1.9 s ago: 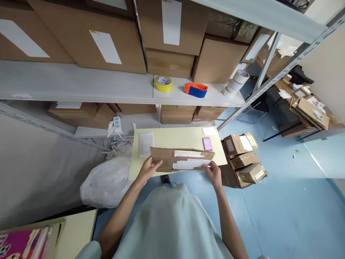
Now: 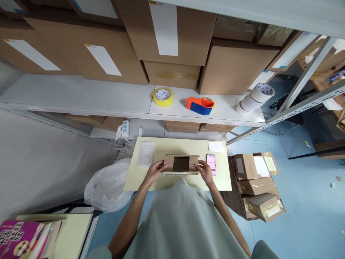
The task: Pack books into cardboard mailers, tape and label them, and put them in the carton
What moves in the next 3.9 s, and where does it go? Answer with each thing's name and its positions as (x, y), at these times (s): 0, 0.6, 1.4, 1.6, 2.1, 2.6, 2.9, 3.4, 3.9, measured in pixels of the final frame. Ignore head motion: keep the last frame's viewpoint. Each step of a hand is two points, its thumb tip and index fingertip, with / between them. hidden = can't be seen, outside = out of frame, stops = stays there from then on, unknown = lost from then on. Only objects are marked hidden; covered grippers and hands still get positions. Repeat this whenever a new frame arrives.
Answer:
orange and blue tape dispenser: (200, 106) (200, 106) (200, 106) (200, 106) (200, 106) (200, 106) (199, 105) (190, 130) (180, 159)
left hand: (168, 164)/(167, 161) (168, 170)/(167, 158) (168, 163)/(167, 161) (168, 161)/(167, 158) (167, 162)/(166, 160) (170, 134)/(172, 133) (171, 126)/(173, 127) (156, 150)/(158, 150) (143, 166)/(147, 158)
right hand: (196, 163)/(196, 162) (194, 168)/(195, 160) (197, 164)/(195, 163) (197, 162)/(195, 162) (194, 163)/(193, 163) (197, 120)/(199, 113) (196, 111)/(202, 103) (186, 138)/(192, 131) (176, 168)/(181, 162)

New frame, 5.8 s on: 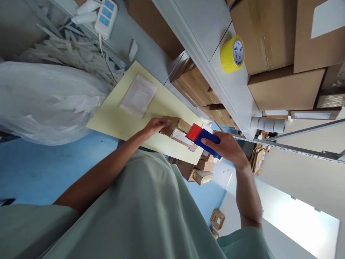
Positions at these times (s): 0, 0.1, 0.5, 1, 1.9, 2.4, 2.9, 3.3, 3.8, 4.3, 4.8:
small cardboard mailer box: (177, 130) (177, 130) (175, 130) (181, 133) (184, 137) (181, 136) (182, 136) (183, 136) (178, 133) (177, 133) (175, 130)
orange and blue tape dispenser: (204, 140) (202, 139) (199, 138) (198, 144) (202, 147) (196, 144) (196, 143) (203, 148) (204, 151) (195, 146) (192, 144)
left hand: (173, 122)/(167, 125) (174, 123)/(169, 126) (170, 127)/(166, 119) (179, 137)/(186, 129) (174, 140)/(180, 129) (174, 138)/(172, 123) (175, 131)/(172, 129) (175, 127)/(173, 125) (171, 124)/(168, 123) (169, 124)/(166, 122) (165, 123)/(161, 122)
right hand: (200, 139)/(212, 147) (199, 138)/(211, 145) (195, 137)/(210, 145) (196, 144)/(208, 150) (198, 146)/(205, 149) (196, 144)/(199, 140) (198, 144)/(197, 139) (205, 149)/(206, 150) (205, 150)/(207, 153) (196, 147)/(198, 149) (192, 144)/(195, 146)

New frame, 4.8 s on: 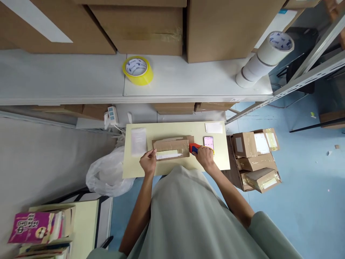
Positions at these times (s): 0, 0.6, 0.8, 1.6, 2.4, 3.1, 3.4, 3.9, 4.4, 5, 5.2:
small cardboard mailer box: (171, 148) (170, 143) (169, 145) (169, 145) (170, 144) (174, 146) (174, 146) (174, 140) (173, 146) (173, 147) (174, 149)
orange and blue tape dispenser: (198, 150) (197, 142) (195, 130) (182, 80) stops
left hand: (154, 150)/(155, 150) (153, 142)/(152, 140) (155, 131)/(155, 128) (148, 124)/(150, 120) (157, 144)/(158, 145) (160, 160)/(161, 157) (159, 149)/(157, 142) (161, 150)/(155, 143) (164, 153)/(164, 146) (169, 157)/(171, 159) (171, 158)/(167, 152)
right hand: (194, 152)/(201, 151) (193, 144)/(198, 144) (193, 133)/(201, 132) (186, 98)/(188, 87) (186, 140)/(185, 144) (193, 156)/(190, 152) (192, 146)/(192, 142) (189, 148)/(192, 145) (190, 148)/(188, 147) (181, 154)/(179, 154) (182, 148)/(178, 143)

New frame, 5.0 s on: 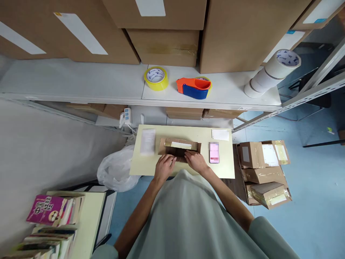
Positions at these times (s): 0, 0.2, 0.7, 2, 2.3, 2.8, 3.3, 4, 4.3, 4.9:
thin white wrapped book: (148, 141) (148, 141) (148, 141) (150, 141) (151, 141) (164, 132) (188, 147) (185, 150) stops
left hand: (175, 158)/(176, 160) (177, 160)/(174, 154) (175, 156)/(174, 155) (149, 142)/(142, 143) (149, 143)/(145, 143) (157, 139)/(154, 137) (178, 149)/(184, 147) (177, 151)/(180, 145) (164, 149)/(157, 140) (174, 165)/(171, 148)
right hand: (186, 156)/(184, 156) (188, 150)/(185, 145) (196, 142)/(191, 142) (187, 163)/(190, 160) (190, 163)/(192, 161) (201, 155)/(200, 154) (204, 156)/(201, 154) (203, 156)/(204, 150) (198, 155)/(202, 147) (191, 167)/(190, 152)

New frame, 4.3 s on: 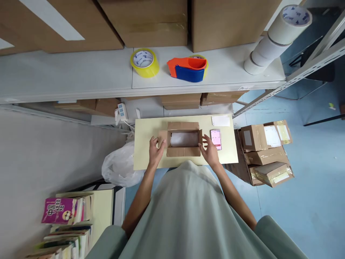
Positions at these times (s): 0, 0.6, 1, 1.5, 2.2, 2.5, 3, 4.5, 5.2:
orange and blue tape dispenser: (188, 69) (188, 69) (188, 69) (188, 69) (188, 69) (188, 69) (188, 69) (178, 87) (168, 144)
left hand: (164, 141)/(155, 133) (176, 155)/(171, 139) (175, 148)/(171, 133) (172, 148)/(168, 133) (173, 141)/(167, 126) (170, 140)/(169, 138) (171, 143)/(170, 141) (146, 120)/(145, 109) (138, 150)/(143, 140)
right hand: (199, 143)/(202, 134) (193, 155)/(190, 141) (191, 153)/(191, 137) (196, 149)/(194, 137) (197, 132)/(199, 129) (196, 138)/(197, 135) (198, 140)/(199, 139) (176, 97)/(183, 87) (169, 154)/(170, 145)

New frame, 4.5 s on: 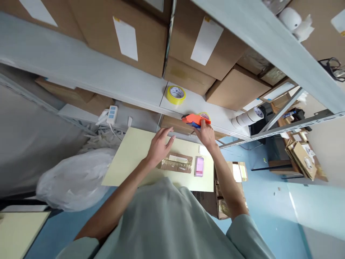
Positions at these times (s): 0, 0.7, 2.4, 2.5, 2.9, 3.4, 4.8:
orange and blue tape dispenser: (196, 121) (181, 160) (173, 159) (173, 159) (173, 161) (176, 162) (190, 165)
left hand: (174, 136)/(175, 128) (158, 159)/(164, 152) (162, 158)/(164, 161) (163, 158)/(164, 160) (159, 164)/(159, 159) (168, 163)/(171, 155) (173, 157)/(167, 158)
right hand: (192, 126)/(198, 121) (179, 169)/(181, 161) (168, 159)/(182, 163) (167, 159)/(181, 162) (168, 161)/(181, 164) (172, 162)/(185, 165) (187, 165)/(191, 164)

